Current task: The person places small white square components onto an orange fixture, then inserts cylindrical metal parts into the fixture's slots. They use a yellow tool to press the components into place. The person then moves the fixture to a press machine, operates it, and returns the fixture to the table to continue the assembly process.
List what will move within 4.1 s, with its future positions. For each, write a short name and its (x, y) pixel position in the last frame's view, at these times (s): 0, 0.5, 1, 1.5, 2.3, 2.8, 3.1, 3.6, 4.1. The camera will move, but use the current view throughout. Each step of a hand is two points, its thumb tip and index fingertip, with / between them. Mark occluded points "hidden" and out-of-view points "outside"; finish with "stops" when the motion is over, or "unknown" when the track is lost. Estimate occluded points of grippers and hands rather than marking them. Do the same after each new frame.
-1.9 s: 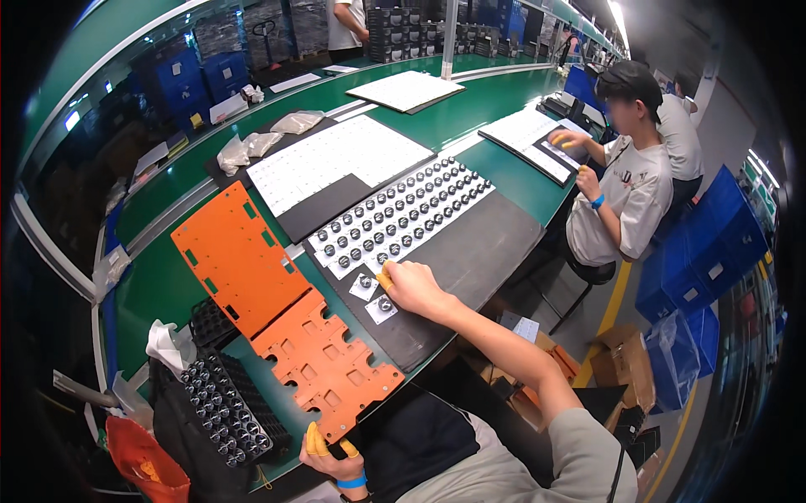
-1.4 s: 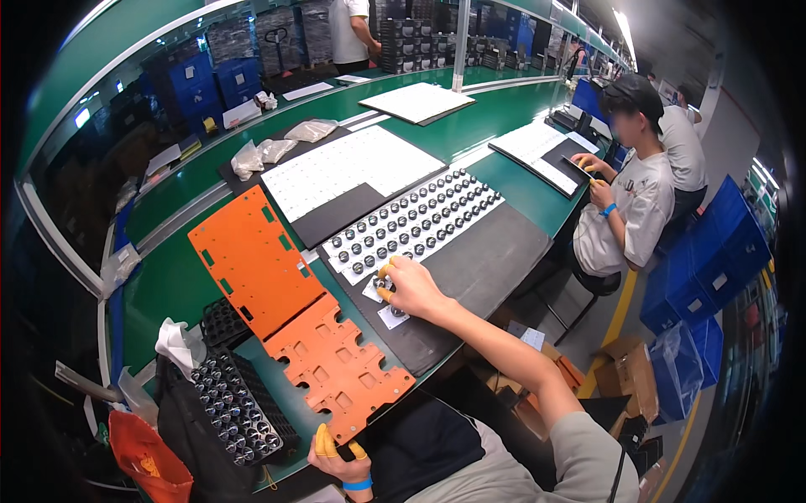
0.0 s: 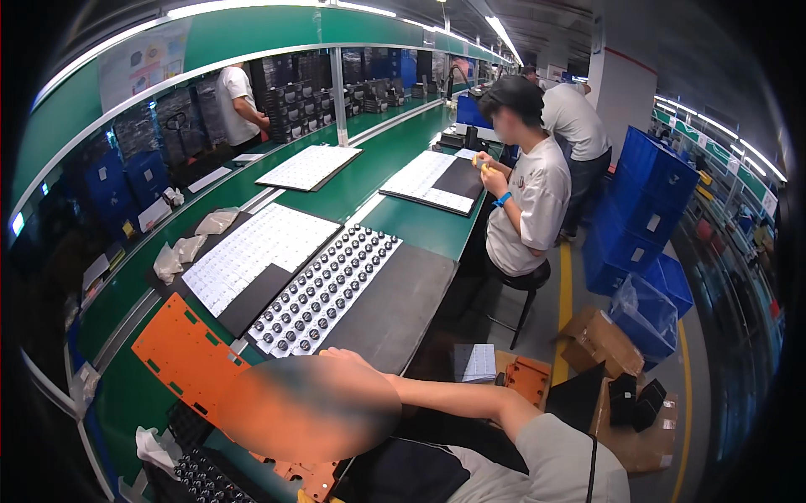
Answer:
white square board with round metal part: hidden hidden (328, 382) (328, 376) (314, 380) (303, 366) (300, 361) stops
right hand: (320, 385)/(321, 372) (324, 386)/(315, 373) (324, 388)/(320, 371) (327, 381)/(324, 368) (316, 382)/(314, 369) (306, 370)/(304, 357) (305, 362)/(303, 351) (302, 360)/(302, 349) (279, 337)/(277, 322)

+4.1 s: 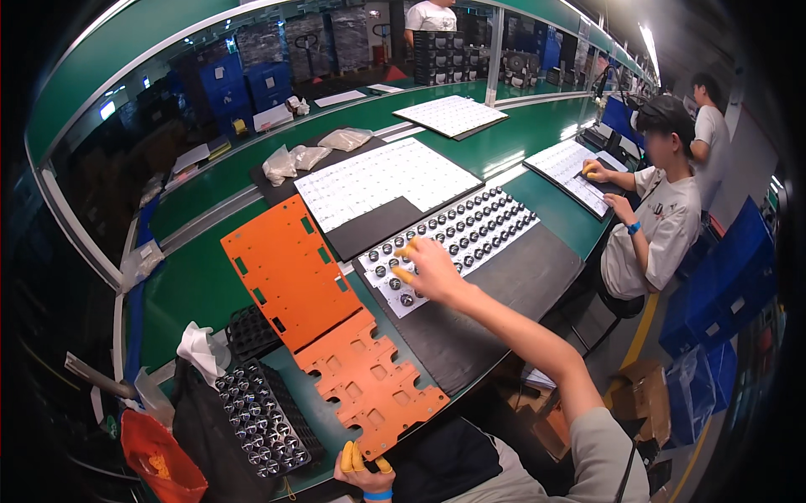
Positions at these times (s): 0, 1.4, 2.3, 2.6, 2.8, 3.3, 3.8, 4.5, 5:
flat white square boards: hidden (408, 201) (419, 190) (402, 192) (381, 307) (374, 358) (368, 404) (372, 409) (375, 411)
flat white square boards: hidden hidden hidden hidden (442, 200) (442, 200) (442, 200) (423, 196) (424, 192)
left hand: (378, 457)/(352, 448) (383, 460)/(353, 449) (384, 457)/(355, 448) (392, 468)/(354, 469) (416, 466)/(365, 453) (369, 394)/(387, 376) (344, 393)/(352, 378) (350, 397)/(360, 395) (345, 403)/(356, 389)
right hand: (392, 273)/(395, 257) (407, 209)/(422, 209) (424, 195)/(427, 195) (411, 206)/(417, 205) (409, 320)/(417, 309) (407, 415)/(408, 403) (389, 248)/(397, 237) (433, 202)/(434, 200) (427, 195)/(425, 195)

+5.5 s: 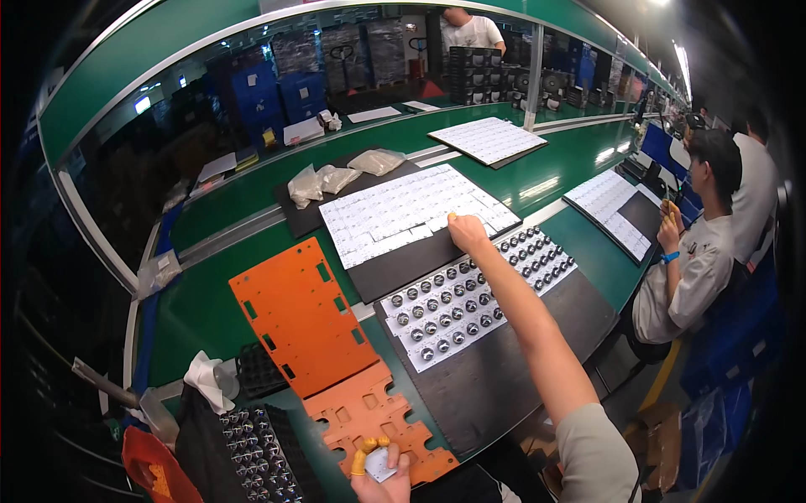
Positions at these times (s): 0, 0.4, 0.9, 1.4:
flat white square boards: (451, 221) (460, 218) (409, 273) (384, 459)
left hand: (357, 452)/(368, 446) (359, 451)/(369, 445) (360, 447)/(371, 440) (348, 440)/(369, 422)
right hand: (456, 229)/(453, 223) (462, 226)/(461, 223) (408, 284)/(396, 274) (408, 471)/(400, 458)

